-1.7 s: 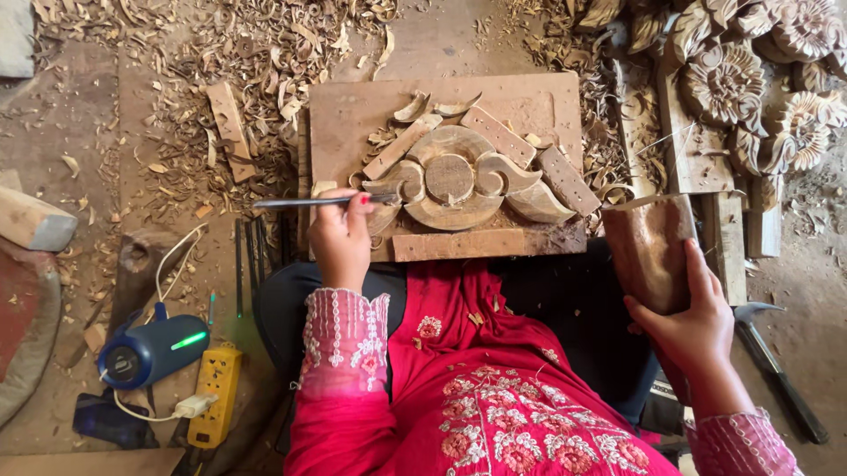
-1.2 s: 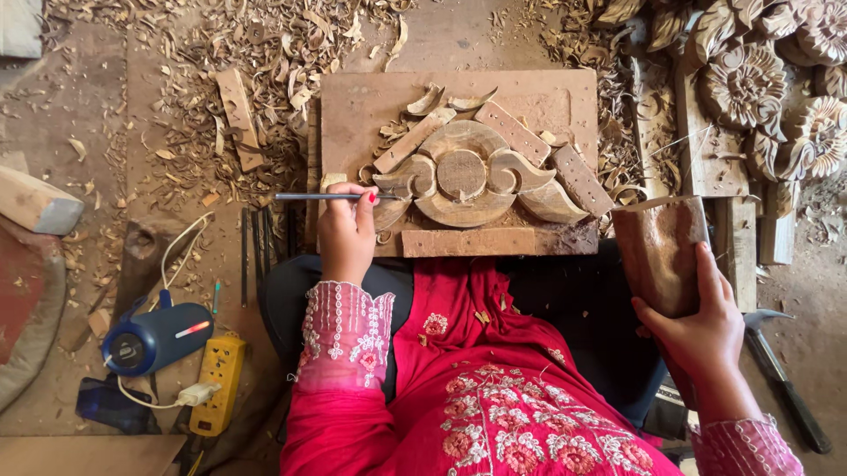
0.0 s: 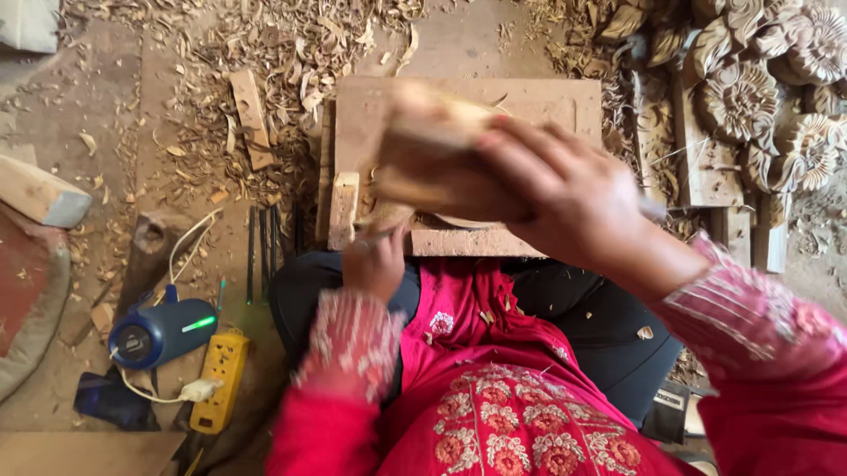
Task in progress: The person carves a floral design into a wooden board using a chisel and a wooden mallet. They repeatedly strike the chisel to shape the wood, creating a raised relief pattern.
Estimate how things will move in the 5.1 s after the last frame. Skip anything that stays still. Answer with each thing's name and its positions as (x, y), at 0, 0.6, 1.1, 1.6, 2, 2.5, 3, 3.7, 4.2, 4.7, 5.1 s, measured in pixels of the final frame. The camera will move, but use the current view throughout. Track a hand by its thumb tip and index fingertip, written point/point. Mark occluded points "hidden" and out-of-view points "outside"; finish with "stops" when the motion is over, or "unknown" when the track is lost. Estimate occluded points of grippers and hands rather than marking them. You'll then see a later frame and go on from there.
wooden block mallet: (457, 161) (638, 203) (704, 274) (702, 277) (699, 276) (838, 176) (626, 85) (607, 206) (591, 209) (663, 235) (701, 285)
wide steel carving chisel: (380, 234) (442, 233) (470, 177) (507, 160) (509, 160) (512, 169) (512, 173) (512, 179) (473, 183) (602, 255) (606, 249)
left hand: (402, 222)/(395, 222) (449, 225)/(444, 221) (498, 185)/(491, 179) (529, 171)/(520, 170) (531, 171)/(523, 171) (533, 174)/(524, 177) (523, 184)/(524, 175) (525, 181)/(522, 178) (490, 172)/(489, 173) (596, 240)/(605, 242) (633, 266)/(625, 256)
right hand: (505, 205)/(483, 130) (623, 259)/(697, 180) (665, 307)/(765, 266) (666, 313)/(763, 268) (665, 314)/(760, 268) (680, 262)/(774, 187) (623, 153)/(655, 91) (604, 268)/(649, 185) (589, 269)/(639, 190) (641, 288)/(714, 225) (667, 321)/(754, 284)

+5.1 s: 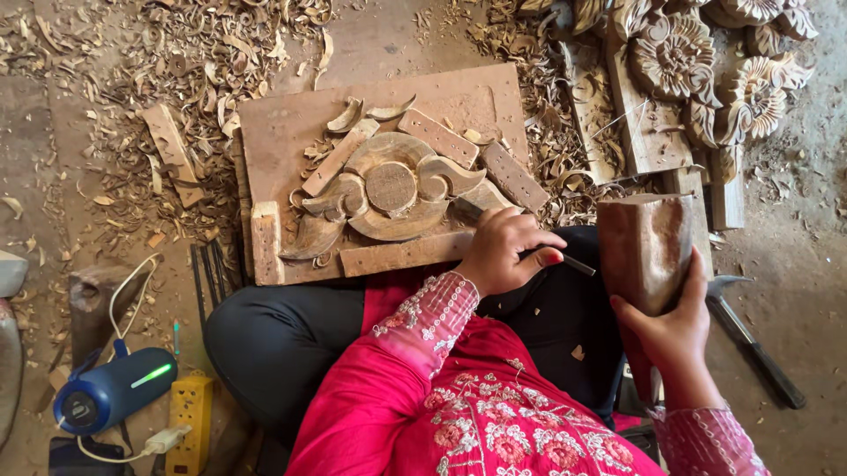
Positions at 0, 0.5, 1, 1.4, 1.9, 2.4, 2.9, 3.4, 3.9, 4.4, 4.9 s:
wooden block mallet: (646, 260) (624, 239) (652, 250) (618, 248) (613, 246) (611, 245) (610, 245) (712, 136) (556, 110) (552, 220) (555, 217)
wide steel carving chisel: (536, 245) (517, 213) (428, 147) (404, 174) (426, 147) (469, 124) (462, 127) (472, 152) (459, 156) (383, 203) (379, 207)
left hand: (562, 260)/(557, 249) (551, 218)/(538, 220) (421, 151)/(431, 161) (423, 173)/(423, 173) (441, 155)/(431, 150) (473, 146)/(460, 138) (467, 148)/(456, 137) (467, 168)/(462, 159) (465, 168)/(462, 150) (400, 195)/(398, 198) (407, 198)/(402, 199)
right hand: (618, 302)/(698, 252) (591, 310)/(693, 220) (625, 316)/(712, 239) (598, 298)/(660, 235) (594, 297)/(655, 236) (593, 296)/(652, 237) (593, 296)/(652, 239) (596, 218)/(751, 154) (578, 172)/(620, 93) (559, 280)/(588, 197) (557, 274)/(594, 194)

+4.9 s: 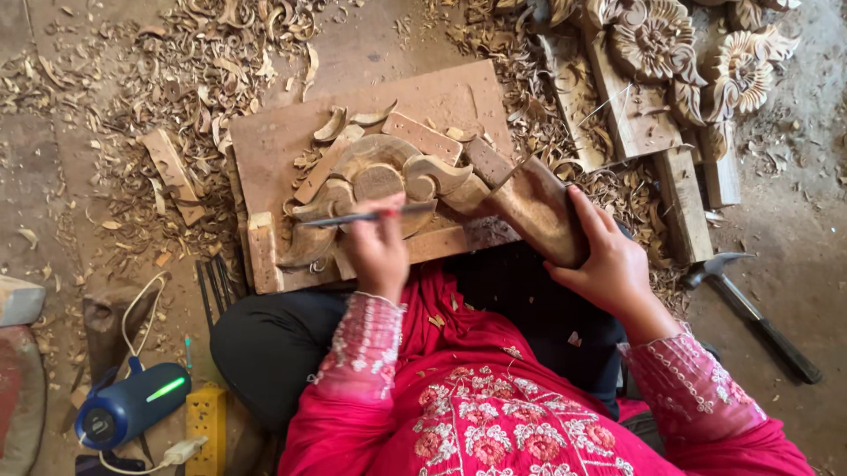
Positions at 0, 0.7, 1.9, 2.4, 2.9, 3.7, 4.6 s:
wooden block mallet: (540, 213) (582, 220) (633, 245) (652, 229) (643, 247) (636, 242) (490, 125)
wide steel carving chisel: (367, 216) (370, 174) (521, 231) (449, 212) (383, 194) (413, 180) hidden
left hand: (392, 205)/(388, 206) (387, 170)/(349, 147) (543, 241)/(537, 232) (407, 153)/(434, 162) (413, 186)/(408, 181) (441, 181)/(431, 178) (466, 190)/(459, 170)
right hand: (547, 269)/(575, 187) (579, 276)/(635, 196) (611, 292)/(681, 228) (631, 290)/(708, 190) (617, 288)/(687, 228) (615, 288)/(683, 224) (547, 270)/(586, 38)

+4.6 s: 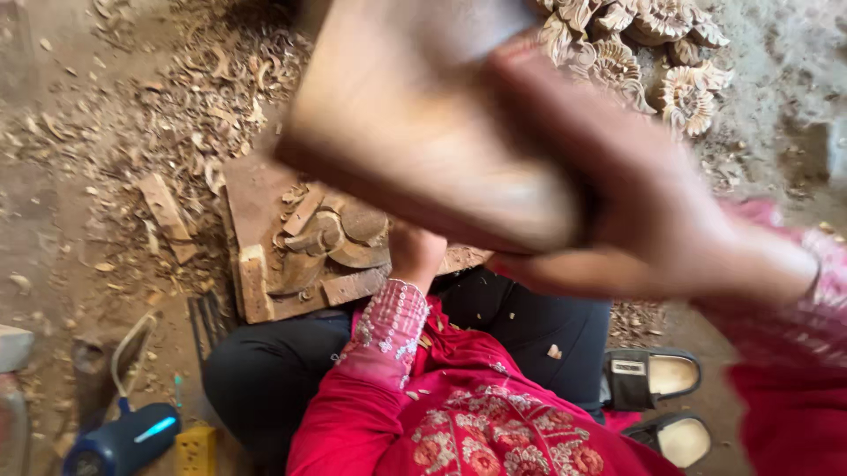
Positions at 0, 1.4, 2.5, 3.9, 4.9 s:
wooden block mallet: (430, 126) (619, 267) (686, 203) (598, 244) (497, 98)
wide steel carving chisel: hidden (529, 237) (524, 210) (418, 144) (407, 172)
left hand: (443, 207)/(436, 188) (550, 243)/(546, 234) (542, 207)/(532, 212) (432, 179)/(426, 180) (418, 232)/(423, 231)
right hand: (495, 255)/(486, 52) (598, 311)/(664, 262) (649, 247)/(686, 179) (577, 287)/(633, 225) (524, 148)/(548, 67)

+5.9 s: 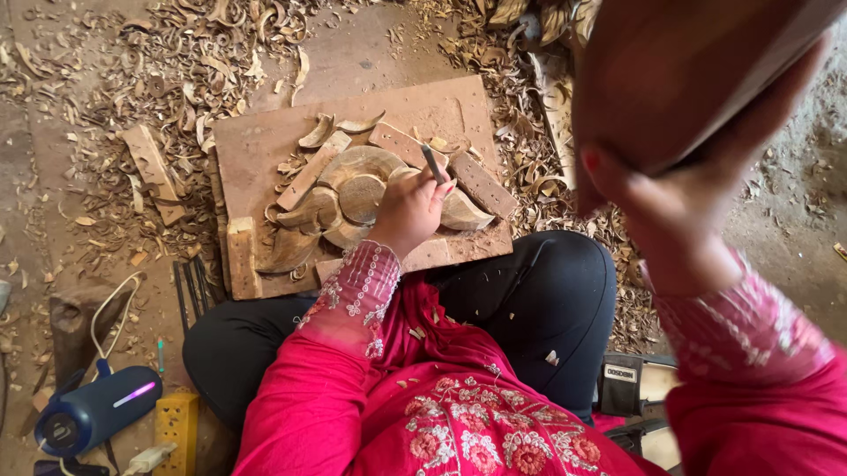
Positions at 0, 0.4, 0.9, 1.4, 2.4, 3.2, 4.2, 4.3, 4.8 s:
wooden block mallet: (688, 86) (550, 115) (619, 250) (634, 253) (703, 188) (562, 244) (518, 218) stops
wide steel carving chisel: (434, 168) (436, 259) (522, 231) (541, 199) (542, 197) (403, 259) (197, 310) (210, 314) (210, 296)
left hand: (449, 184)/(444, 180) (444, 225)/(449, 211) (546, 254)/(537, 225) (565, 193)/(542, 201) (568, 192)/(533, 211) (384, 268)/(391, 266) (206, 351)/(197, 339) (205, 331)/(192, 320) (192, 328)/(187, 322)
right hand: (578, 159)/(735, 25) (546, 204)/(610, 105) (594, 295)/(664, 245) (607, 293)/(677, 237) (668, 229)/(710, 161) (553, 293)/(595, 224) (508, 265)/(545, 201) (504, 265)/(539, 198) (504, 266)/(538, 203)

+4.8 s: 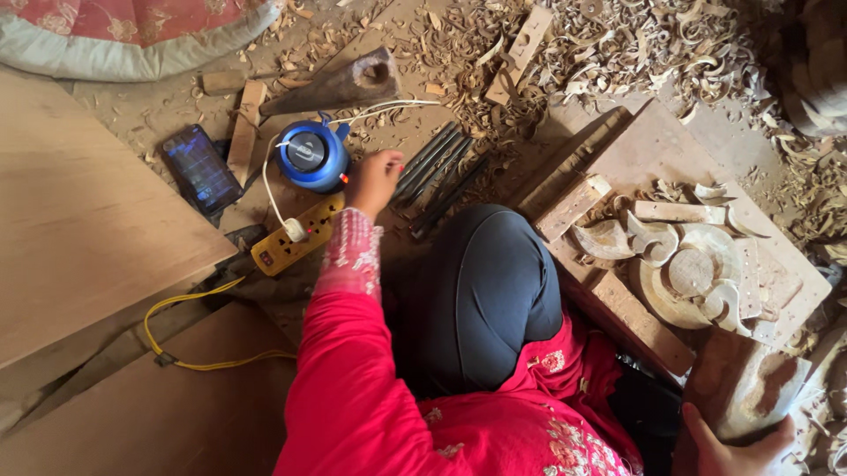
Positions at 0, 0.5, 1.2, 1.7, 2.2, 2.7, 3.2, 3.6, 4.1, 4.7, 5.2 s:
wooden block mallet: (740, 390) (734, 384) (736, 399) (737, 400) (742, 399) (745, 401) (739, 400) (733, 398) (733, 394) (719, 390) (712, 393)
thin steel carving chisel: hidden hidden hidden hidden hidden hidden hidden (441, 169) (426, 141) (709, 222) (713, 244)
left hand: (400, 164)/(400, 156) (406, 168)/(403, 163) (427, 185)/(421, 186) (410, 152)/(409, 155) (396, 156)/(390, 153) (415, 182)/(403, 176) (429, 185)/(424, 188) (431, 189)/(429, 188) (429, 158)/(431, 161) (715, 247)/(717, 238) (706, 262)/(709, 253)
right hand: (685, 401)/(779, 400) (681, 395)/(775, 398) (689, 414)/(791, 426) (688, 416)/(784, 432) (685, 416)/(786, 433) (687, 418)/(786, 423) (680, 415)/(780, 421) (680, 416)/(781, 430) (678, 413)/(771, 426) (668, 416)/(765, 419) (662, 419)/(759, 418)

